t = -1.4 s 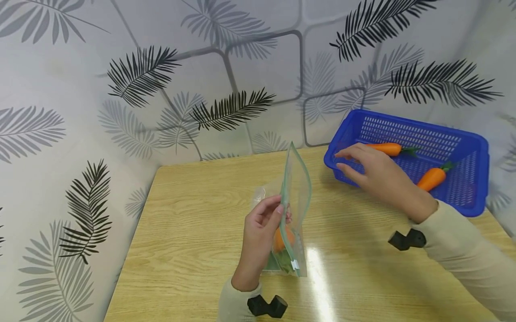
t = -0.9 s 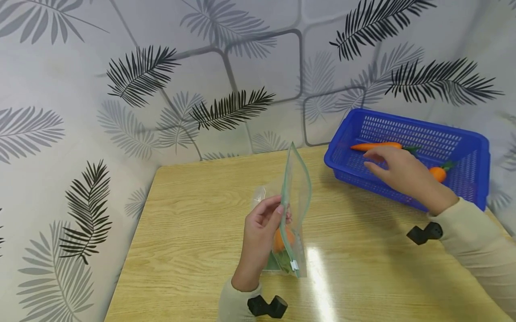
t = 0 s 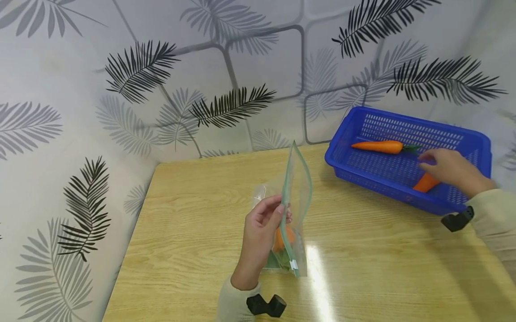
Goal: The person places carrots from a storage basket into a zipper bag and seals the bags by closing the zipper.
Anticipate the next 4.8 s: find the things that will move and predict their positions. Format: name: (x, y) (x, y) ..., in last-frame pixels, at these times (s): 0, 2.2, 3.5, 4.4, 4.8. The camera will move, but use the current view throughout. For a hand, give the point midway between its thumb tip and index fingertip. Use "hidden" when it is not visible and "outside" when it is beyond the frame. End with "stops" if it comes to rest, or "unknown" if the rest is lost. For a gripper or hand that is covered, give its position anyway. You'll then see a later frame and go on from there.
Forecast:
orange carrot with green top: (427, 182) hidden (403, 172) (382, 151) (369, 148)

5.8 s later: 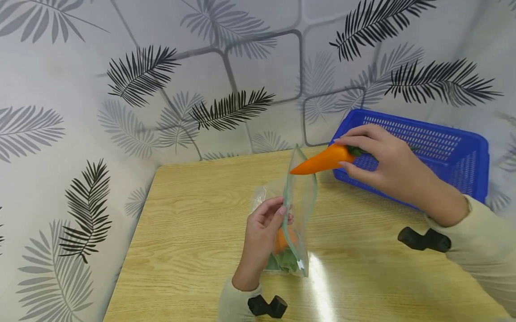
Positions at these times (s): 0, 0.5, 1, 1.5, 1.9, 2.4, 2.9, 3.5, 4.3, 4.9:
orange carrot with green top: (327, 159) (312, 163) (307, 169) (303, 173) (301, 172) (298, 175) (290, 218) stops
right hand: (331, 158) (313, 160) (310, 167) (304, 170) (300, 170) (297, 173) (299, 171) (314, 166) (348, 153) (372, 146)

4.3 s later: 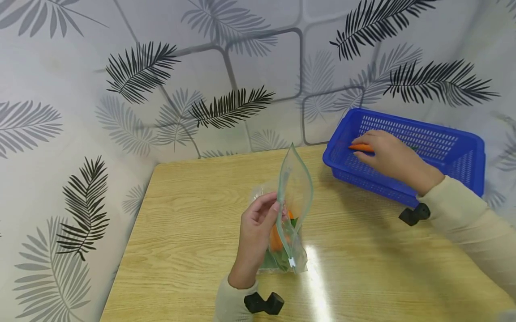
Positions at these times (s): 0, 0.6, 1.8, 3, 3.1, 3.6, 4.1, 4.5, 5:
orange carrot with green top: (366, 148) (366, 148) (378, 146) (378, 147) (378, 148) (381, 139) (381, 129) (377, 122) (369, 114)
right hand: (348, 152) (371, 145) (386, 145) (380, 153) (380, 153) (381, 144) (377, 132) (373, 125) (369, 119)

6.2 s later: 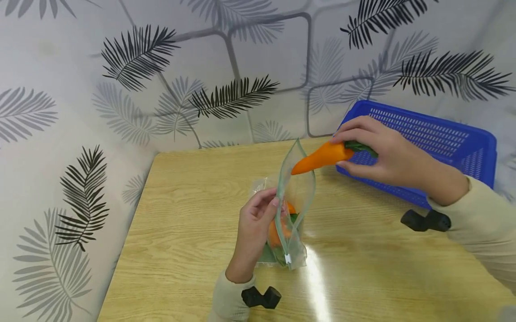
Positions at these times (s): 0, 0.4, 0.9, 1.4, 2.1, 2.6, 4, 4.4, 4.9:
clear zipper bag with green seal: (289, 208) (289, 209) (290, 209) (291, 209) (293, 209) (293, 211) (291, 204) (299, 203) (303, 190)
orange carrot with green top: (331, 155) (318, 162) (313, 167) (304, 173) (302, 196) (302, 196) (295, 199) (325, 205) (333, 200)
left hand: (280, 194) (279, 193) (281, 193) (282, 193) (284, 194) (283, 193) (281, 181) (253, 186) (246, 202)
right hand: (332, 156) (320, 162) (313, 167) (305, 172) (303, 171) (315, 159) (329, 139) (340, 137) (351, 131)

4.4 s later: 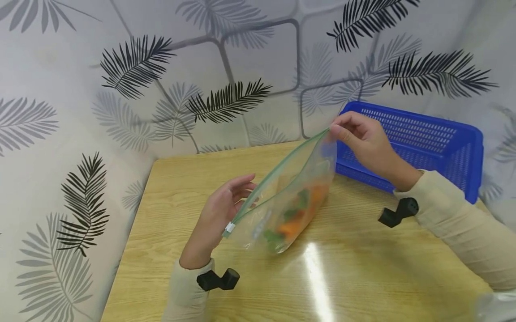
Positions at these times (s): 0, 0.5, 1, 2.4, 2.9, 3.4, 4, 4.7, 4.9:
clear zipper bag with green seal: (290, 197) (295, 184) (283, 180) (294, 188) (309, 203) (308, 207) (308, 204) (305, 197) (301, 195)
orange carrot with green top: (314, 196) (322, 192) (310, 202) (310, 214) (309, 217) (312, 219) (309, 222) (312, 220) (309, 217)
left hand: (247, 181) (240, 198) (217, 171) (241, 169) (254, 174) (260, 179) (260, 181) (252, 181) (247, 179)
right hand: (328, 133) (338, 127) (344, 129) (314, 145) (264, 172) (261, 175) (271, 176) (304, 169) (320, 163)

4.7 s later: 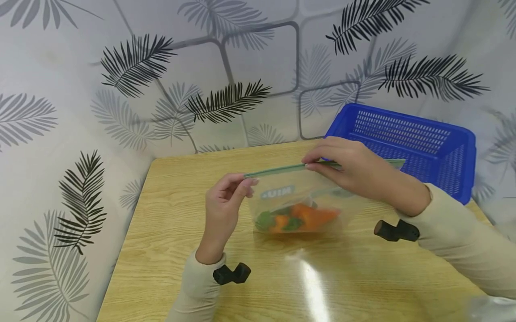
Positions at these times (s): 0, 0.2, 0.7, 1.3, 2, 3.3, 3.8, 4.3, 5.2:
clear zipper bag with green seal: (305, 196) (301, 194) (295, 188) (287, 186) (278, 180) (270, 122) (272, 108) (273, 119) (276, 162)
orange carrot with green top: (312, 217) (309, 215) (305, 212) (299, 213) (289, 212) (282, 153) (284, 138) (284, 142) (290, 155)
left hand: (253, 180) (247, 178) (234, 175) (226, 170) (216, 157) (218, 100) (226, 85) (230, 108) (233, 186)
right hand: (305, 168) (319, 162) (350, 147) (352, 150) (337, 142) (310, 84) (311, 71) (320, 94) (321, 170)

